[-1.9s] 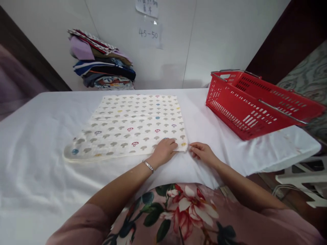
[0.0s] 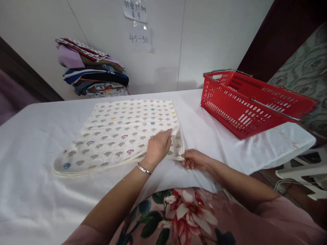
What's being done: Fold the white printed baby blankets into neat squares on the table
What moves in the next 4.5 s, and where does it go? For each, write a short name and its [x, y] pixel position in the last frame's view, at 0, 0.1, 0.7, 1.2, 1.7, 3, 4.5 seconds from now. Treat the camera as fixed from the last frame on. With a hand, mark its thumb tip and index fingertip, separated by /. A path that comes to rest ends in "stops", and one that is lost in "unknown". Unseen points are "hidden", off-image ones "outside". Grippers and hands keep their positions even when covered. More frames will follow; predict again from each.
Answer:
left hand: [171, 141]/[174, 134] [175, 147]/[179, 141] [173, 157]/[182, 153] [172, 157]/[177, 154] [115, 160]/[124, 152] [121, 163]/[128, 156] [119, 160]/[127, 157]
right hand: [181, 156]/[182, 158] [181, 156]/[183, 158] [183, 155]/[183, 159] [181, 155]/[183, 160] [182, 157]/[185, 162] [182, 154]/[184, 158] [187, 142]/[187, 144]

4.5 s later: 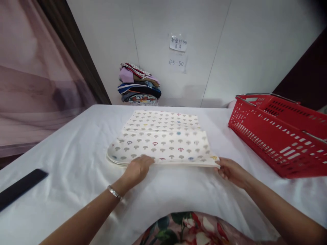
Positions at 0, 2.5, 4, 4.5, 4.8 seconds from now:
white mushroom-print baby blanket: [163, 135] [164, 143] [163, 141] [160, 141] [159, 141]
right hand: [214, 161]/[213, 163] [171, 122]/[172, 119] [114, 166]/[112, 166] [111, 167]/[112, 165] [114, 165]/[113, 164]

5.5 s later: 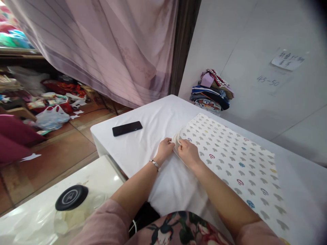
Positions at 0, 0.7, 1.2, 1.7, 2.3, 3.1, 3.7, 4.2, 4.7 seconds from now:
left hand: [173, 145]/[174, 142] [172, 143]/[174, 142] [173, 143]/[174, 142] [172, 144]/[176, 142] [171, 144]/[172, 139] [173, 142]/[172, 139] [171, 143]/[170, 138] [173, 141]/[170, 136] unknown
right hand: [181, 146]/[178, 144] [176, 148]/[175, 147] [178, 145]/[175, 145] [176, 146]/[174, 146] [178, 146]/[175, 148] [174, 153]/[172, 150] [212, 196]/[205, 184] outside/[261, 225] outside/[264, 225]

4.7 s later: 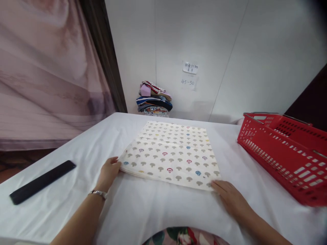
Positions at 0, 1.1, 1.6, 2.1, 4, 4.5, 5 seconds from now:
white mushroom-print baby blanket: [172, 148] [172, 150] [175, 150] [176, 151] [176, 152] [178, 148] [182, 146]
right hand: [221, 192]/[211, 185] [223, 192]/[215, 188] [236, 191]/[227, 188] [226, 193]/[215, 188] [209, 148]/[215, 147] [210, 137]/[213, 134] [219, 143]/[221, 144]

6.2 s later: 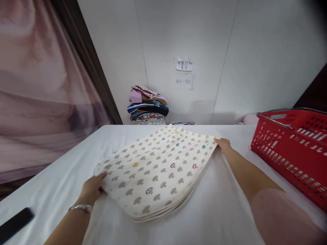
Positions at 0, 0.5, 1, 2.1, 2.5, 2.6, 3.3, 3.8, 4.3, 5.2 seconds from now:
white mushroom-print baby blanket: [159, 158] [162, 158] [171, 159] [175, 169] [176, 168] [176, 169] [175, 168] stops
left hand: [108, 177]/[107, 175] [117, 175]/[115, 175] [127, 180]/[125, 177] [179, 233]/[179, 214] [179, 225]/[178, 212] [179, 227]/[178, 212] [179, 232]/[180, 213] [179, 228]/[178, 213] [179, 224]/[179, 214] [181, 231]/[180, 217]
right hand: [213, 140]/[215, 139] [214, 145]/[224, 140] [216, 154]/[227, 150] [187, 228]/[182, 230] [187, 224]/[183, 226] [187, 224]/[184, 229] [188, 235]/[183, 231] [190, 228]/[183, 226] [193, 221]/[184, 218] [191, 224]/[186, 227]

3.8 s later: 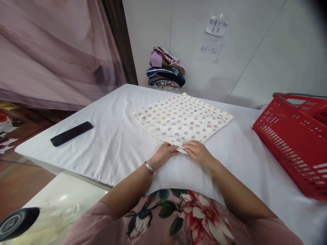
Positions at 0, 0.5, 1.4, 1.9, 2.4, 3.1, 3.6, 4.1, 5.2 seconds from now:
white mushroom-print baby blanket: [183, 116] [183, 116] [182, 116] [184, 117] [184, 118] [185, 120] [183, 122] stops
left hand: [179, 147]/[180, 142] [180, 146]/[180, 144] [180, 149]/[181, 144] [180, 151]/[180, 149] [178, 154]/[179, 152] [177, 154]/[179, 154] [177, 153]/[180, 153] [170, 140]/[171, 140] [155, 137]/[155, 137]
right hand: [186, 149]/[181, 148] [189, 145]/[183, 144] [187, 148]/[183, 149] [191, 144]/[187, 142] [188, 149]/[184, 148] [185, 157]/[182, 157] [185, 157]/[181, 157] [187, 155]/[182, 153] [186, 155]/[183, 153]

